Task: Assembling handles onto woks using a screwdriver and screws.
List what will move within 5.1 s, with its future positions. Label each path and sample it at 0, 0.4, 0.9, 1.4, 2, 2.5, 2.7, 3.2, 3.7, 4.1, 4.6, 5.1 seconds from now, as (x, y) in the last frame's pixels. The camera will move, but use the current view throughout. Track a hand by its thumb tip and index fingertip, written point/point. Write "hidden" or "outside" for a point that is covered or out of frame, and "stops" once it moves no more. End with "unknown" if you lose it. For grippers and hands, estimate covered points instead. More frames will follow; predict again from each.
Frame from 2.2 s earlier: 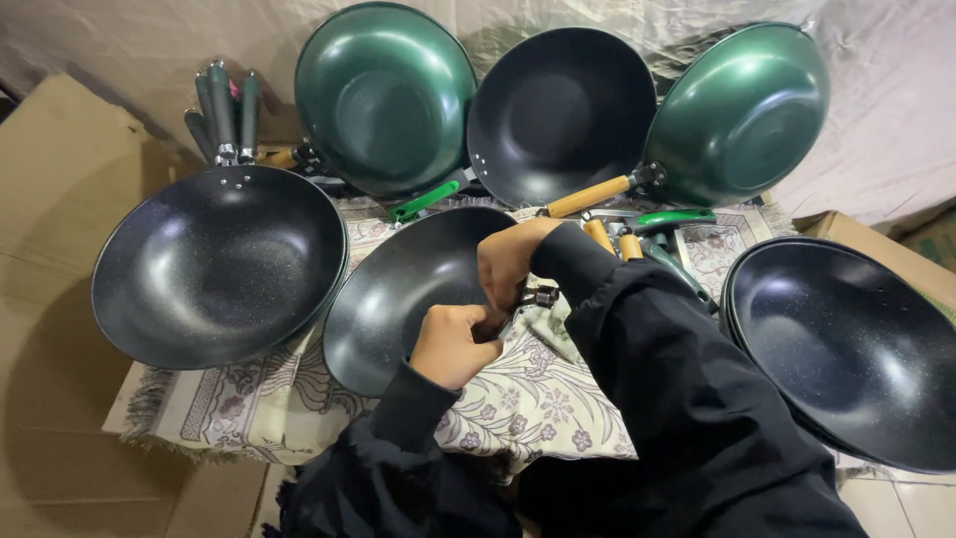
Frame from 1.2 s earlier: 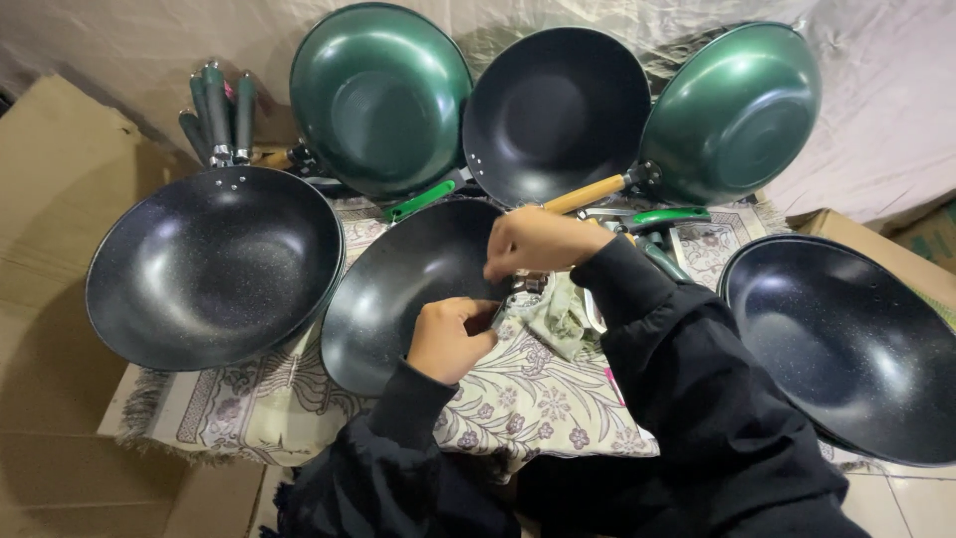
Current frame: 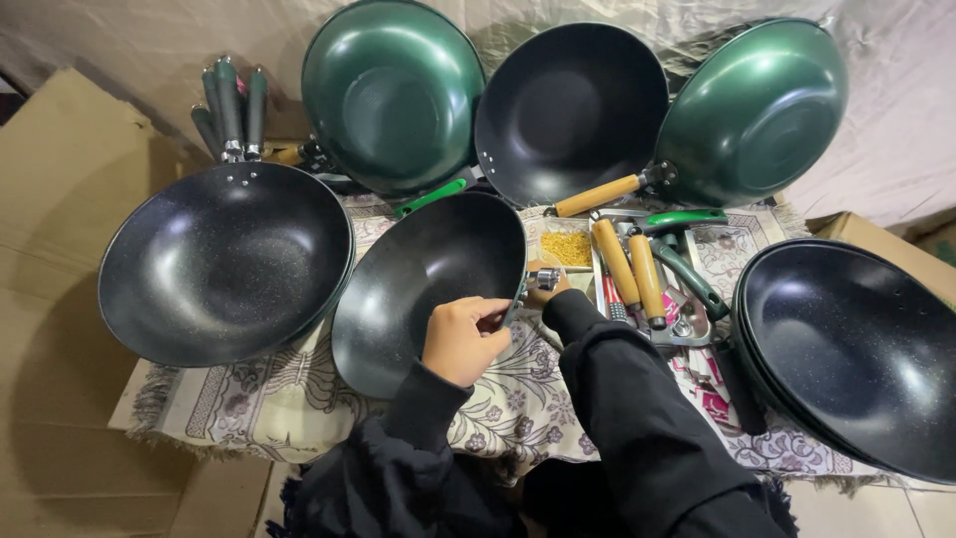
right hand: (514, 285)/(522, 286) (515, 285)/(523, 282) (552, 276)/(556, 270) (527, 294)/(537, 297) (524, 295)/(531, 291) (526, 293)/(529, 288) (532, 287)/(530, 293) (525, 290)/(529, 284) stops

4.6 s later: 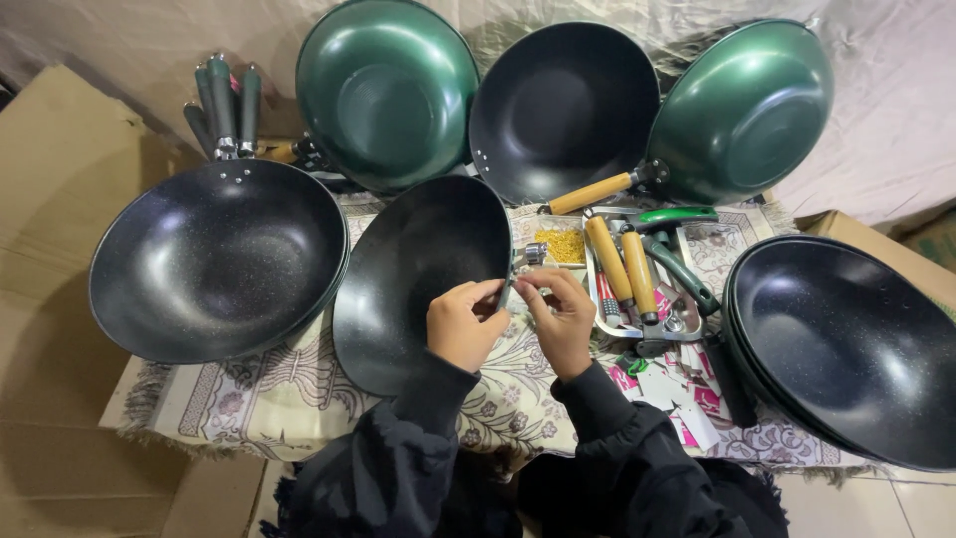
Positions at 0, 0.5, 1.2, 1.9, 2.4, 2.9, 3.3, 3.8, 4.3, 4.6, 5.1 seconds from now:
black speckled wok with metal handle bracket: (421, 284) (423, 284) (418, 282) (422, 282) (421, 283) (418, 286) (419, 283) (420, 283) (433, 293) (451, 302) (461, 319)
left hand: (499, 313)/(502, 283) (501, 315)/(503, 284) (495, 315)/(499, 276) (499, 316)/(502, 276) (499, 318)/(502, 276) (496, 319)/(497, 275) (498, 320)/(498, 277) (499, 323)/(501, 281) (521, 329)/(526, 297) (545, 354)/(548, 330) (550, 371)/(554, 340)
right hand: (516, 282)/(521, 275) (515, 286)/(517, 279) (509, 279)/(513, 289) (519, 283)/(515, 288) (516, 283)/(514, 282) (552, 277)/(567, 270) (529, 284)/(547, 277) (517, 263)/(528, 236) (550, 293)/(533, 262) (553, 309)/(550, 312) (570, 312)/(570, 320)

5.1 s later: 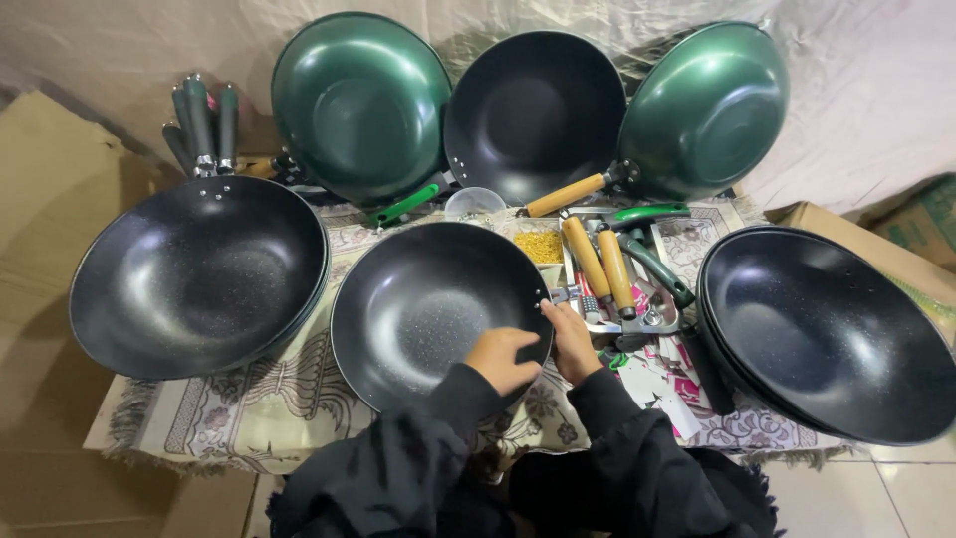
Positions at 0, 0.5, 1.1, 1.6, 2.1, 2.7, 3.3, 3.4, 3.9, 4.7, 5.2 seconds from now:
black speckled wok with metal handle bracket: (441, 317) (438, 323) (470, 327) (475, 324) (475, 329) (481, 323) (481, 322) (481, 325) (475, 331) stops
red and white flag-pattern screwdriver: (586, 290) (586, 290) hidden hidden hidden hidden (587, 267) (589, 266) (485, 273) (463, 288) (465, 286)
left hand: (529, 364)/(533, 333) (402, 293)/(377, 250) (394, 291)/(384, 254) (372, 291)/(395, 255) (372, 292)/(390, 254) (374, 294)/(386, 258) (387, 298)/(383, 262) (394, 296)/(383, 262) (458, 283)/(470, 288) (470, 297)/(474, 294) (462, 293)/(465, 286)
right hand: (549, 306)/(549, 313) (521, 360)/(535, 324) (536, 271)/(539, 253) (548, 276)/(549, 242) (556, 287)/(557, 258) (578, 290)/(586, 283) (594, 265)/(603, 271) (600, 261)/(602, 267) (474, 297)/(475, 289) (454, 310)/(462, 307) (459, 308)/(464, 304)

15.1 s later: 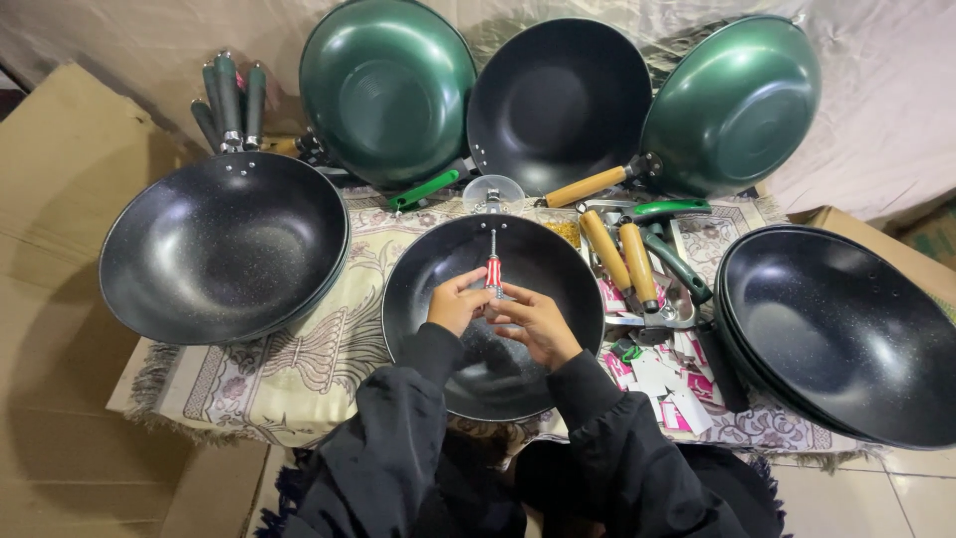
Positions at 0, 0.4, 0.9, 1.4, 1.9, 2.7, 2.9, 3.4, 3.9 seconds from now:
left hand: (493, 295)/(482, 271) (499, 293)/(489, 271) (500, 289)/(490, 271) (499, 289)/(489, 271) (496, 290)/(491, 270) (498, 282)/(505, 288) (499, 280)/(507, 287) (498, 285)/(504, 280) (499, 289)/(499, 277)

